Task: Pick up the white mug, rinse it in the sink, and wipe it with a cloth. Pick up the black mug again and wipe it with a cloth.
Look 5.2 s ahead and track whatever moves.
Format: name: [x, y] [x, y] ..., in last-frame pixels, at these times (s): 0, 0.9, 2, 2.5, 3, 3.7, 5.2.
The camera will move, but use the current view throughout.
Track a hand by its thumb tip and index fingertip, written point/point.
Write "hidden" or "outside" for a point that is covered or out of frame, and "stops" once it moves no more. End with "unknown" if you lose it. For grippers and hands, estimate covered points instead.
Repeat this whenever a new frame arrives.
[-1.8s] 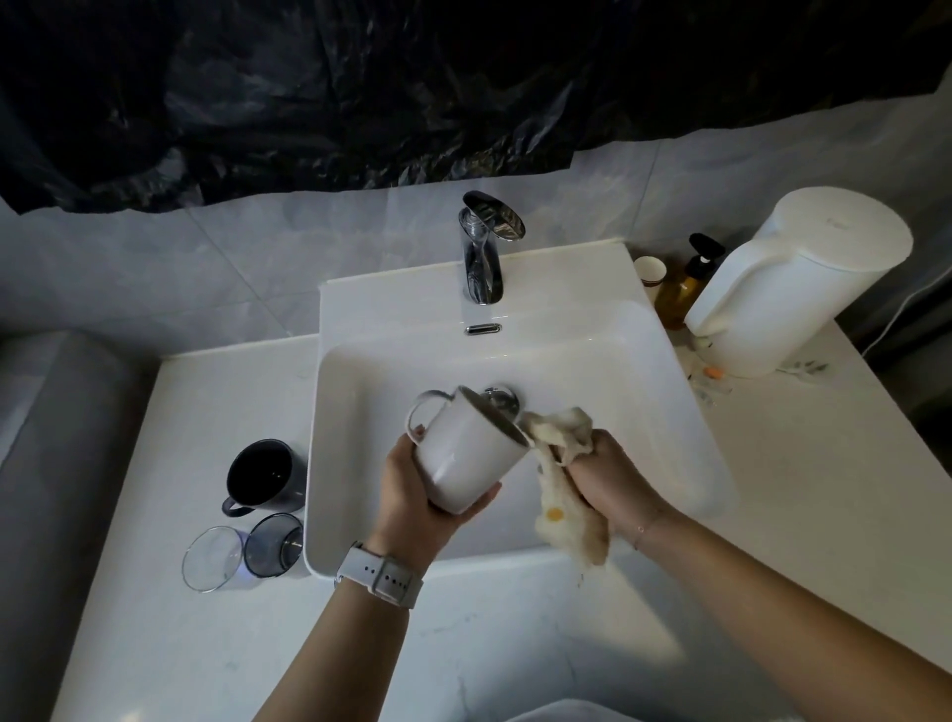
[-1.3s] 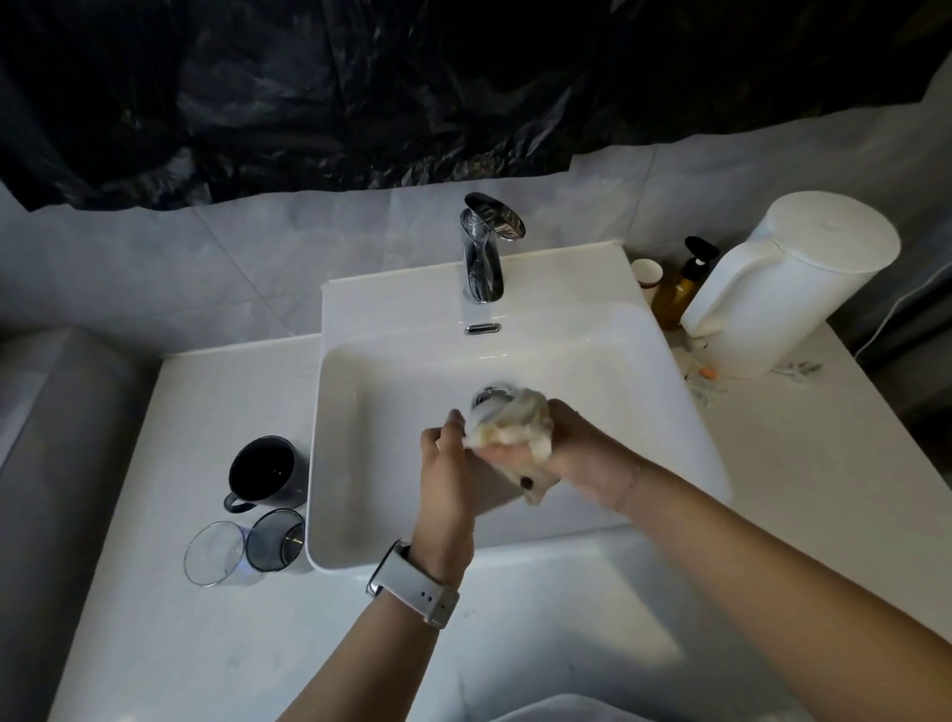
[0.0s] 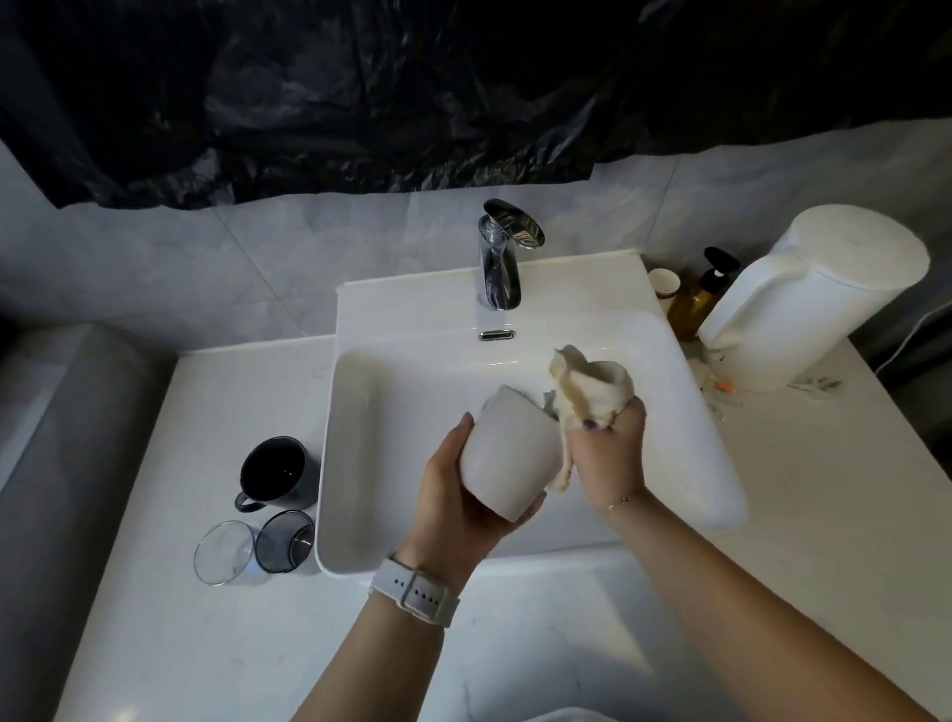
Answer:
white mug: [512, 454] [471, 464] [466, 485] [175, 625] [28, 682] [67, 676] hidden
black mug: [278, 475] [278, 475] [278, 475] [278, 475] [278, 475] [278, 475] [274, 439]
cream spotted cloth: [585, 397] [555, 370] [493, 394] [419, 483] [373, 523] [371, 529] [478, 408]
left hand: [482, 417]/[507, 429] [494, 434]/[516, 446] [427, 458]/[433, 464] [199, 621]/[186, 670] [127, 677]/[138, 692] [171, 670]/[198, 653] [244, 428]/[230, 454]
right hand: [560, 413]/[553, 409] [521, 337]/[546, 385] [493, 418]/[489, 430] [402, 473]/[399, 476] [344, 517]/[355, 523] [351, 515]/[353, 527] [468, 406]/[480, 425]

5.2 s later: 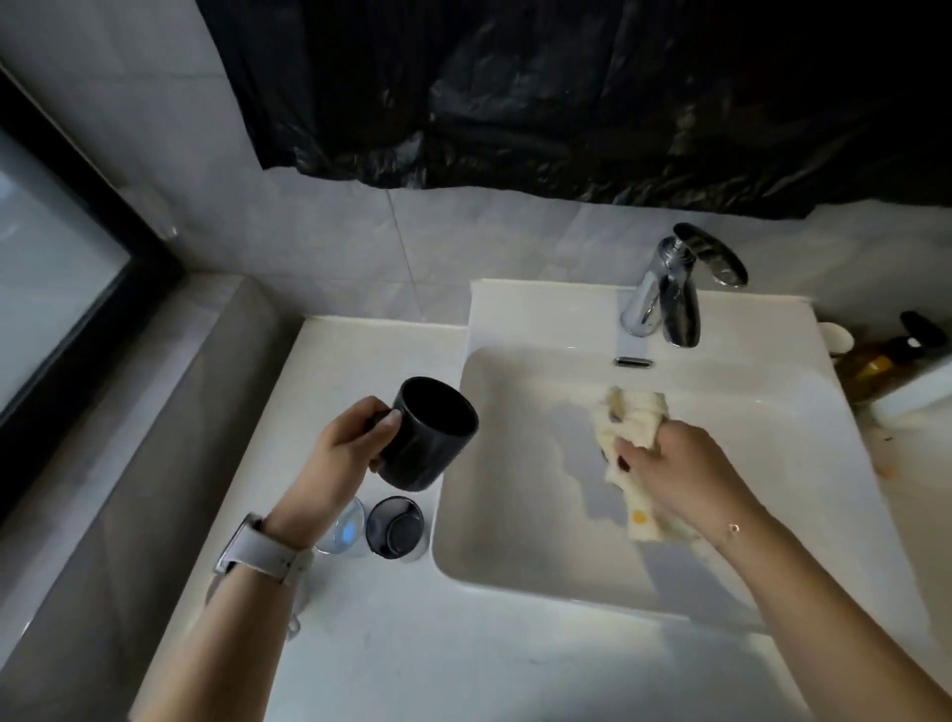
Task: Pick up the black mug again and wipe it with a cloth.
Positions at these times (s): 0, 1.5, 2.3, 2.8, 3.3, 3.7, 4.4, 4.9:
black mug: [425, 433] [739, 563] [697, 522] [714, 506] [681, 527] [696, 506] [766, 551] [684, 539]
cream spotted cloth: [634, 447] [765, 567] [725, 591] [770, 605] [712, 587] [746, 609] [801, 659] [729, 612]
left hand: [399, 416]/[387, 441] [741, 515]/[699, 537] [673, 470]/[667, 485] [736, 510]/[713, 477] [659, 465]/[695, 496] [701, 506]/[681, 501] [756, 554]/[726, 473] [660, 483]/[687, 508]
right hand: [624, 442]/[631, 464] [741, 626]/[722, 547] [683, 608]/[689, 578] [743, 526]/[704, 533] [663, 601]/[678, 563] [727, 524]/[681, 523] [754, 623]/[746, 620] [694, 621]/[718, 601]

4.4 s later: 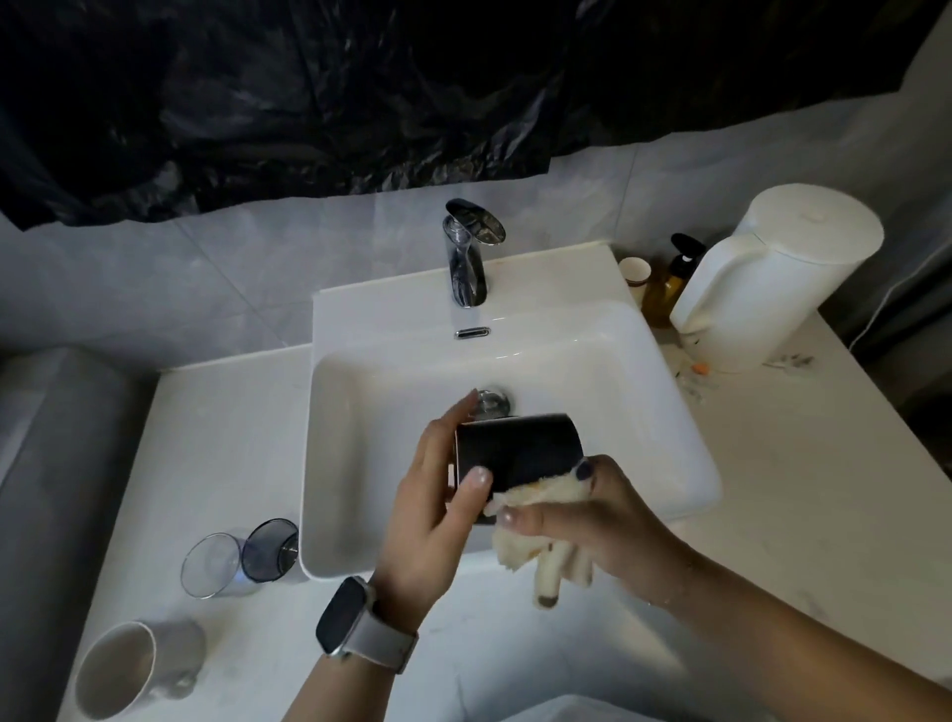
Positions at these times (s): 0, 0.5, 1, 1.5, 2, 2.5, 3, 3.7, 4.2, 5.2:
black mug: [516, 456] [495, 470] [446, 441] [466, 458] [455, 465] [472, 474] [480, 475] [499, 509] [486, 491] [478, 412]
cream spotted cloth: [541, 533] [524, 518] [502, 482] [549, 456] [475, 434] [516, 454] [509, 420] [486, 456] [537, 466] [518, 495]
left hand: [488, 459]/[485, 402] [459, 428]/[492, 444] [435, 427]/[466, 435] [436, 442]/[479, 450] [423, 449]/[474, 461] [431, 431]/[475, 438] [452, 418]/[478, 437] [475, 452]/[504, 498] [448, 446]/[479, 465] [430, 436]/[437, 470]
right hand: [503, 516]/[501, 516] [490, 535]/[521, 513] [477, 409]/[466, 453] [546, 429]/[547, 434] [491, 433]/[468, 424] [493, 467]/[493, 465] [500, 439]/[461, 425] [505, 443]/[506, 449] [522, 496]/[525, 487] [498, 452]/[484, 471]

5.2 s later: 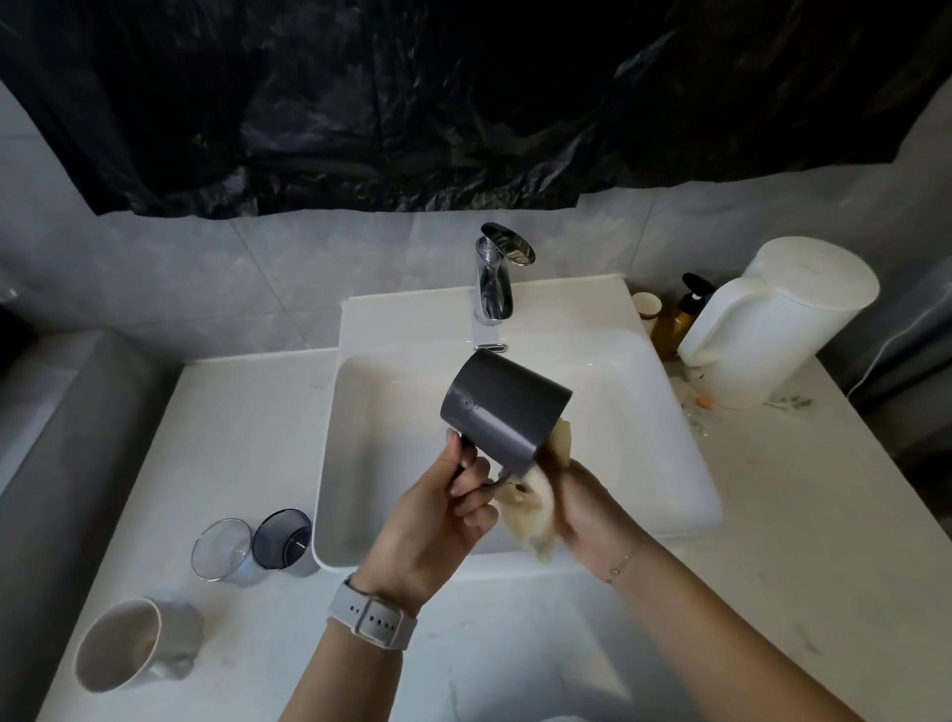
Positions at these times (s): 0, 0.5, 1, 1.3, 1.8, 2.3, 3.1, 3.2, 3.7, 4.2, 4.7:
black mug: [504, 411] [516, 417] [524, 459] [512, 457] [490, 447] [525, 516] [521, 455] [516, 438] [514, 425] [510, 416] [499, 426]
cream spotted cloth: [533, 496] [559, 399] [530, 419] [525, 404] [516, 408] [489, 440] [520, 396] [552, 389] [574, 435] [564, 436] [558, 403]
left hand: [458, 431]/[462, 461] [506, 438]/[542, 468] [501, 441]/[499, 488] [488, 444]/[482, 483] [485, 464]/[484, 479] [492, 461]/[489, 503] [485, 435]/[480, 445] [471, 426]/[466, 437] [465, 424]/[456, 436] [485, 448]/[461, 461] [450, 437]/[445, 437]
right hand: [516, 453]/[501, 470] [529, 413]/[543, 350] [522, 415]/[498, 402] [518, 411]/[502, 372] [506, 422]/[485, 404] [486, 449]/[475, 466] [507, 400]/[492, 374] [534, 390]/[519, 373] [554, 385]/[540, 378] [542, 409]/[543, 408] [552, 412]/[552, 436]

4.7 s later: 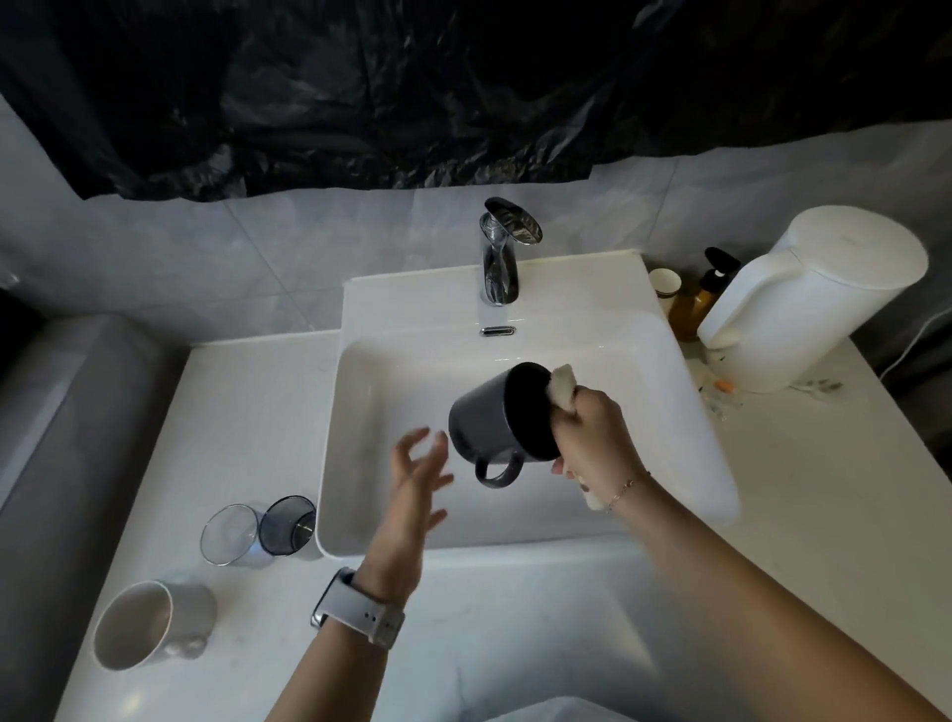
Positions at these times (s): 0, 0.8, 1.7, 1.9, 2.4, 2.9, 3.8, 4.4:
black mug: [503, 418] [478, 450] [452, 469] [467, 467] [465, 432] [478, 434] [467, 431] [449, 456]
cream spotted cloth: [565, 395] [534, 393] [448, 446] [470, 443] [483, 385] [496, 474] [479, 410] [507, 472]
left hand: [449, 431]/[446, 429] [438, 435]/[493, 429] [418, 427]/[452, 432] [431, 425]/[442, 441] [444, 418]/[489, 413] [456, 435]/[507, 433] [443, 415]/[484, 411] [420, 439]/[471, 443]
right hand: [559, 403]/[558, 429] [512, 384]/[490, 396] [446, 439]/[434, 441] [473, 438]/[468, 448] [474, 384]/[480, 389] [499, 470]/[492, 471] [486, 405]/[473, 394] [480, 465]/[476, 446]

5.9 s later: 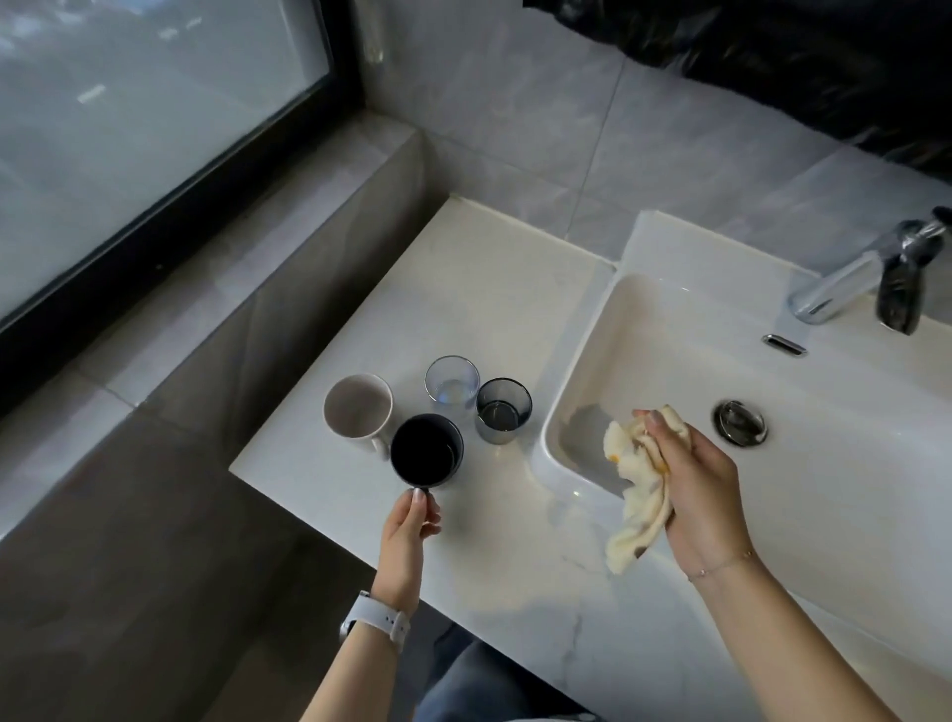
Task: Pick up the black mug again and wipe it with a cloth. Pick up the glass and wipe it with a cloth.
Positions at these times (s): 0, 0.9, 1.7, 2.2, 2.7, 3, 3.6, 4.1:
clear drinking glass: [452, 384] [456, 383] [777, 396] [829, 419] [756, 409] [804, 466] [781, 460] [820, 465]
cream spotted cloth: [640, 484] [683, 414] [833, 471] [867, 540] [883, 547] [941, 489] [848, 480] [895, 493]
left hand: [418, 492]/[435, 515] [468, 414]/[461, 350] [797, 450]/[795, 325] [888, 455]/[856, 395] [758, 448]/[753, 377] [831, 505]/[851, 461] [881, 447]/[814, 475] [895, 417]/[878, 471]
right hand: [650, 417]/[634, 423] [708, 359]/[686, 409] [759, 468]/[796, 406] [850, 502]/[855, 472] outside/[939, 525] outside outside/[867, 465] [870, 505]/[864, 465]

